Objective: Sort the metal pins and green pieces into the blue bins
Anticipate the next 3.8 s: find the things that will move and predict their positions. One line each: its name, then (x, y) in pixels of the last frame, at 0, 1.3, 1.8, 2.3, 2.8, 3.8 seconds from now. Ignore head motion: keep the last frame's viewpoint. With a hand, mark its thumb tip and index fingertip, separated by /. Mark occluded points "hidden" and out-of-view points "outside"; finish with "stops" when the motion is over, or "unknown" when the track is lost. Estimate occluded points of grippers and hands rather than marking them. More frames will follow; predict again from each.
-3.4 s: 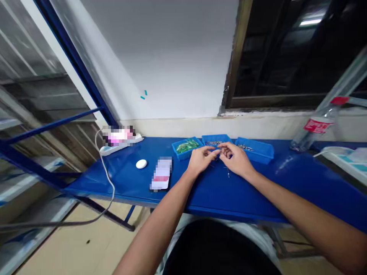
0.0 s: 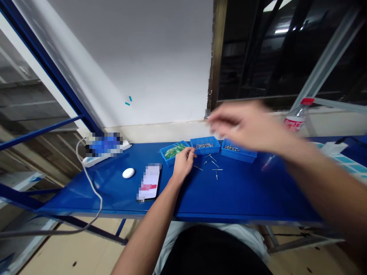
left hand: (194, 150)/(197, 151) (203, 154)/(203, 153) (203, 155)/(199, 146) (198, 156)/(197, 150) (199, 153)/(200, 154) (203, 157)/(198, 153)

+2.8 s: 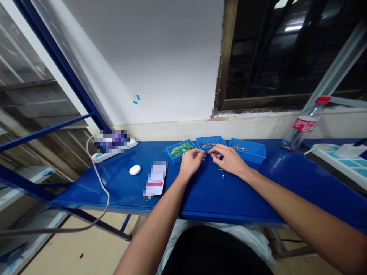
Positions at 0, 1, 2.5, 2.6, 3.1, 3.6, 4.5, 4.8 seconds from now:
thin metal pin: (210, 154) (208, 154) (209, 154) (208, 155) (210, 152) (213, 144) hidden hidden
left hand: (205, 152)/(206, 153) (209, 156)/(204, 153) (208, 155)/(203, 148) (208, 154)/(202, 145) (211, 156)/(207, 146) (204, 156)/(204, 151) (207, 156)/(207, 155) (211, 154)/(209, 153)
right hand: (214, 156)/(208, 155) (213, 155)/(208, 155) (212, 153)/(210, 158) (211, 155)/(209, 160) (211, 155)/(209, 156) (214, 144)/(214, 152) (219, 158)/(213, 153) (212, 157)/(210, 156)

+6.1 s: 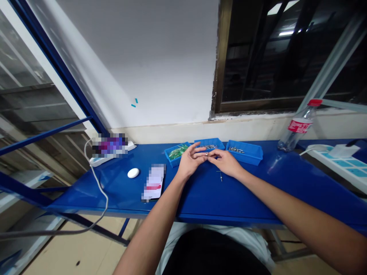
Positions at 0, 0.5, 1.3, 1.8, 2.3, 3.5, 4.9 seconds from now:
left hand: (208, 158)/(201, 144) (203, 157)/(200, 148) (203, 158)/(203, 153) (207, 157)/(207, 155) (208, 157)/(205, 152) (206, 163)/(205, 153) (205, 156)/(201, 148)
right hand: (208, 158)/(207, 159) (211, 151)/(210, 155) (216, 160)/(211, 161) (213, 156)/(211, 156) (211, 160)/(206, 158) (207, 157)/(206, 155) (209, 150)/(209, 154)

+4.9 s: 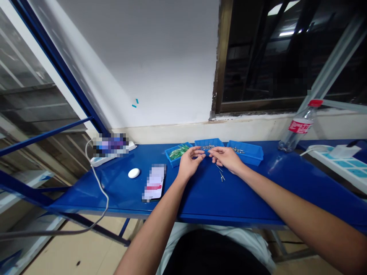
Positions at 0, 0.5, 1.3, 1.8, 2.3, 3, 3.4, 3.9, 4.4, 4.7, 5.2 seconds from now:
thin metal pin: (220, 169) (218, 166) (209, 159) (207, 158) (209, 159) (207, 159) (207, 160) (208, 158) stops
left hand: (206, 156)/(202, 148) (204, 155)/(203, 152) (208, 156)/(210, 157) (209, 161)/(203, 158) (209, 159)/(204, 154) (208, 159)/(204, 150) (207, 164)/(205, 154) (208, 158)/(203, 148) (207, 155)/(200, 149) (208, 157)/(200, 151) (208, 156)/(204, 152)
right hand: (209, 151)/(209, 154) (217, 166)/(216, 166) (214, 160)/(210, 161) (210, 158)/(207, 156) (211, 162)/(209, 159) (210, 161)/(207, 159) (209, 160)/(209, 162) (211, 159)/(209, 164) (209, 159)/(206, 160) (211, 154)/(208, 152) (209, 159)/(207, 159)

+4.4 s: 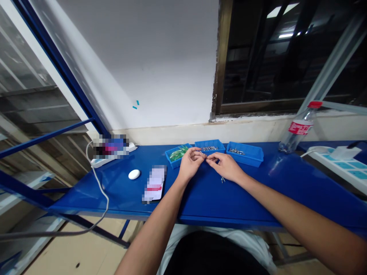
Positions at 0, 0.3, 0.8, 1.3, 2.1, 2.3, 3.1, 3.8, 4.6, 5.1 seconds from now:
thin metal pin: (222, 180) (222, 180) (222, 180) (222, 180) (222, 180) (222, 180) (215, 175) hidden hidden hidden
thin metal pin: (222, 178) (222, 178) (222, 178) (222, 178) (222, 178) (222, 178) (215, 175) (209, 161) stops
thin metal pin: (206, 158) (207, 155) (207, 158) (208, 156) (208, 152) (210, 150) hidden hidden hidden hidden
left hand: (207, 156)/(201, 150) (208, 158)/(201, 153) (208, 158)/(204, 153) (208, 159)/(207, 156) (204, 157)/(202, 149) (202, 156)/(202, 150) (203, 155)/(203, 151) (204, 157)/(204, 153) (208, 160)/(208, 156) (209, 157)/(207, 153)
right hand: (209, 161)/(207, 161) (211, 156)/(208, 153) (209, 161)/(207, 160) (211, 158)/(208, 157) (209, 153)/(208, 155) (210, 151)/(213, 157) (213, 176)/(214, 175) (214, 163)/(209, 163) (212, 159)/(208, 156) (212, 159)/(209, 157)

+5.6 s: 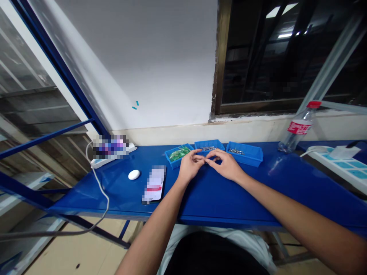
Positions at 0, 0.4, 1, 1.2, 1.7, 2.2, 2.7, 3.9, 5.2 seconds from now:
left hand: (207, 161)/(203, 151) (208, 164)/(208, 153) (208, 158)/(204, 150) (209, 158)/(205, 150) (201, 159)/(203, 155) (202, 160)/(204, 160) (211, 160)/(212, 159) (209, 157)/(209, 156) (211, 169)/(210, 165)
right hand: (208, 161)/(207, 160) (213, 159)/(214, 163) (209, 160)/(207, 164) (210, 158)/(208, 161) (211, 159)/(209, 158) (215, 160)/(207, 154) (212, 161)/(206, 158) (210, 161)/(209, 167) (245, 159)/(244, 144)

